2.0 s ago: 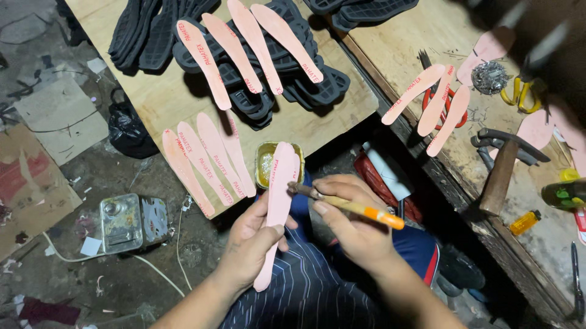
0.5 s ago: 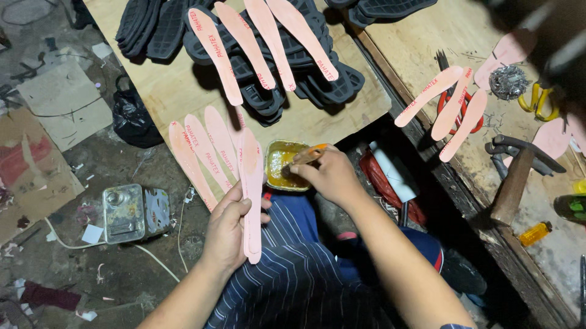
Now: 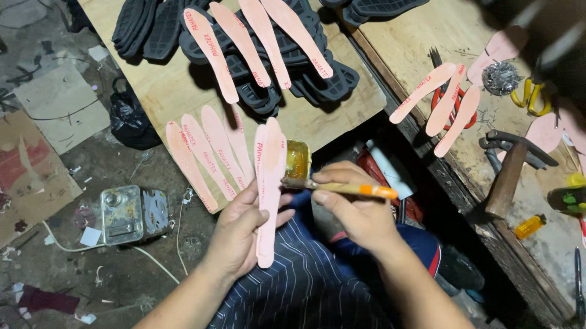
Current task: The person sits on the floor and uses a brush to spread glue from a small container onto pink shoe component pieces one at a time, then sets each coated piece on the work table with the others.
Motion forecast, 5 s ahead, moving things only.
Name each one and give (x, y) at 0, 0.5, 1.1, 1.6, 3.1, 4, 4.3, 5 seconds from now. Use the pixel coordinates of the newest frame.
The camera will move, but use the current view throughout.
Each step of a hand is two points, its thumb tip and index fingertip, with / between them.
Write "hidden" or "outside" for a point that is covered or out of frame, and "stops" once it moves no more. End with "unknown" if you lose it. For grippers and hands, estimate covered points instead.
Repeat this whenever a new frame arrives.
glue brush with orange-tipped handle: (341, 188) (328, 222) (339, 208) (314, 235) (429, 202) (366, 227) (443, 209) (396, 191)
pink insole piece: (270, 190) (289, 194) (278, 184) (271, 180) (313, 210) (302, 181) (453, 130) (471, 140)
pink insole piece: hidden hidden hidden hidden hidden hidden (290, 193) (256, 181)
stack of pink insole pieces: (264, 194) (283, 197) (272, 186) (264, 181) (305, 210) (311, 206) (292, 198) (258, 184)
left hand: (267, 212)/(274, 176) (275, 213)/(293, 172) (273, 198)/(284, 160) (266, 193)/(274, 158) (309, 229)/(314, 181) (316, 202)/(311, 168) (294, 192)/(293, 167) (277, 180)/(268, 168)
right hand: (318, 197)/(317, 182) (310, 231)/(308, 216) (320, 213)/(320, 194) (297, 244)/(291, 232) (400, 203)/(401, 186) (345, 231)/(338, 222) (437, 192)/(433, 184) (400, 186)/(390, 172)

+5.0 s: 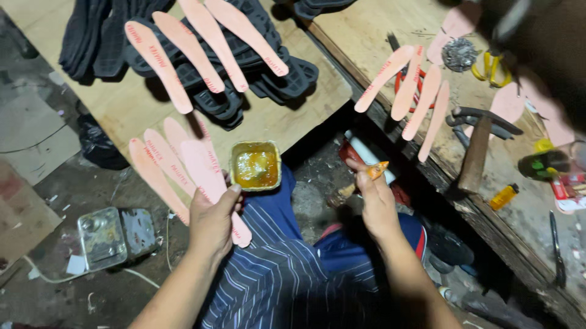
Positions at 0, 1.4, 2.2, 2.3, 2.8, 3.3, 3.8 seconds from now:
glue brush with orange-tipped handle: (359, 183) (292, 165) (281, 174) (265, 176) (289, 160) (293, 238) (300, 216)
small square glue container: (255, 166) (272, 175) (282, 170) (272, 165) (250, 165) stops
pink insole piece: (215, 192) (206, 199) (230, 199) (218, 200) (204, 210) (245, 234) (243, 235)
stack of pink insole pieces: (217, 195) (208, 202) (232, 201) (220, 203) (206, 213) (243, 237) (241, 238)
left hand: (236, 188)/(227, 176) (219, 191)/(218, 185) (236, 191)/(239, 175) (228, 192)/(234, 175) (207, 208)/(210, 182) (249, 241)/(256, 194) (240, 237)/(256, 198)
right hand: (362, 177)/(352, 164) (317, 154)/(300, 157) (303, 153)/(283, 160) (285, 155)/(266, 161) (304, 152)/(286, 150) (275, 231)/(276, 219) (283, 211)/(286, 202)

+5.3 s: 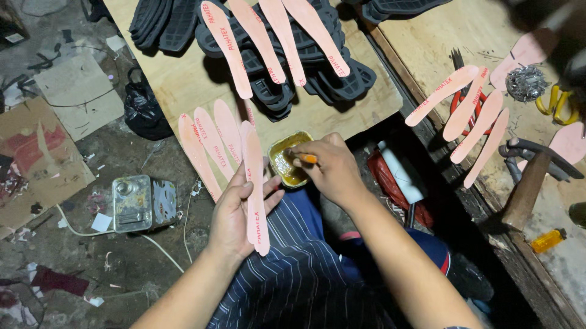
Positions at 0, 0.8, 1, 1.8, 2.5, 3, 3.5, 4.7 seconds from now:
glue brush with orange-tipped handle: (303, 158) (330, 194) (318, 236) (325, 179) (313, 157) (331, 255) (381, 278) (383, 267)
pink insole piece: (255, 187) (254, 181) (263, 179) (248, 173) (247, 181) (269, 171) (299, 186) (335, 201)
stack of pink insole pieces: (253, 190) (251, 183) (259, 182) (242, 175) (241, 183) (260, 176) (291, 193) (336, 206)
left hand: (250, 185)/(255, 153) (246, 181)/(252, 151) (252, 180)/(262, 147) (235, 174)/(243, 139) (238, 181)/(242, 153) (258, 178)/(273, 144) (288, 194)/(301, 160) (341, 217)/(343, 181)
right hand: (298, 162)/(296, 150) (328, 201)/(326, 188) (312, 250)/(313, 235) (315, 190)/(314, 179) (308, 164)/(306, 155) (311, 260)/(317, 249) (345, 281)/(348, 269) (367, 277)/(358, 273)

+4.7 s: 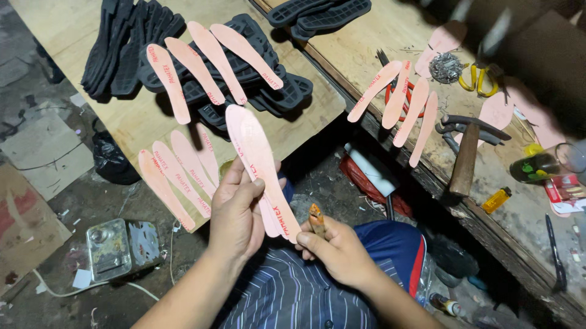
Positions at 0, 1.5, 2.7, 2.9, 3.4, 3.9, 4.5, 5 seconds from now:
glue brush with orange-tipped handle: (317, 225) (224, 147) (269, 150) (269, 153) (283, 165) (274, 175) (297, 164) (266, 181)
small square glue container: (229, 171) (209, 152) (184, 136) stops
pink insole piece: (266, 176) (341, 62) stops
pink insole piece: hidden (194, 189) (196, 192) (197, 194) (198, 209) (218, 214) (216, 210) (220, 202)
stack of pink insole pieces: (255, 174) (196, 191) (198, 194) (198, 196) (197, 211) (217, 216) (215, 212) (218, 204)
left hand: (259, 181)/(258, 152) (213, 182)/(205, 165) (204, 181)/(205, 169) (202, 183)/(204, 174) (199, 200)/(207, 170) (217, 221)/(235, 177) (209, 217)/(238, 172) (212, 201)/(239, 159)
right hand: (303, 236)/(298, 236) (220, 154)/(216, 142) (271, 148)/(267, 144) (276, 151)/(269, 147) (278, 163)/(272, 161) (262, 176)/(261, 165) (275, 167)/(274, 156) (251, 188)/(248, 174)

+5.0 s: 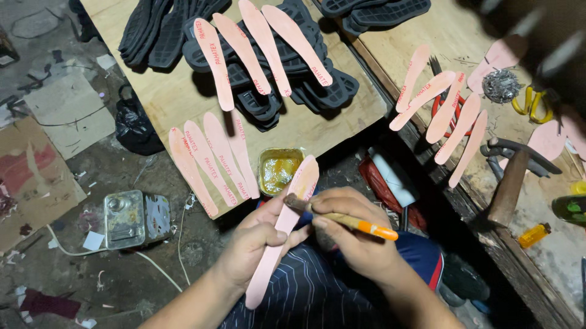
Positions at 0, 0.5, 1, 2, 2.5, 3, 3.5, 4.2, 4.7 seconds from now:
glue brush with orange-tipped handle: (341, 218) (318, 255) (343, 217) (335, 239) (326, 282) (347, 250) (342, 253) (315, 224) (315, 211)
pink insole piece: (282, 230) (268, 202) (282, 214) (291, 199) (277, 179) (266, 171) (284, 182) (274, 172) (279, 173)
stack of pink insole pieces: (280, 233) (268, 205) (278, 217) (287, 200) (275, 181) (263, 172) (281, 183) (272, 173) (278, 187)
left hand: (277, 231)/(305, 183) (247, 177)/(285, 153) (281, 208)/(302, 166) (283, 192)/(304, 147) (275, 173)/(279, 123) (261, 168)/(257, 115) (276, 175)/(278, 129) (275, 174)/(259, 131) (275, 171)/(276, 137)
right hand: (321, 222)/(321, 207) (303, 263)/(300, 251) (327, 213)/(326, 201) (312, 246)/(310, 231) (302, 285)/(304, 271) (317, 264)/(317, 250) (319, 259)/(322, 242) (296, 248)/(293, 231) (298, 238)/(300, 217)

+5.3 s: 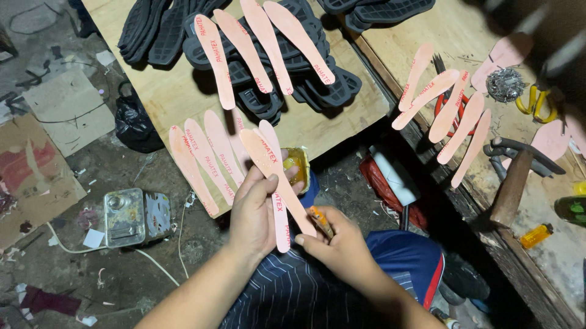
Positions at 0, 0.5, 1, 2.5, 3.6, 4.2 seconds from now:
glue brush with orange-tipped handle: (321, 223) (318, 230) (347, 217) (290, 179) (336, 156) (336, 228)
small square glue container: (293, 170) (293, 170) (293, 170) (288, 161) stops
pink insole piece: (278, 182) (275, 190) (293, 179) (392, 67) stops
stack of pink insole pieces: (277, 194) (278, 206) (265, 195) (257, 169) (244, 192) (280, 237)
left hand: (274, 181)/(279, 152) (283, 205)/(283, 178) (271, 200)/(273, 178) (270, 183)/(268, 156) (249, 195)/(247, 162) (283, 244)/(296, 188)
right hand: (299, 241)/(307, 217) (310, 238)/(314, 222) (325, 226)/(320, 215) (288, 184)/(284, 175) (346, 154)/(330, 154) (313, 224)/(314, 209)

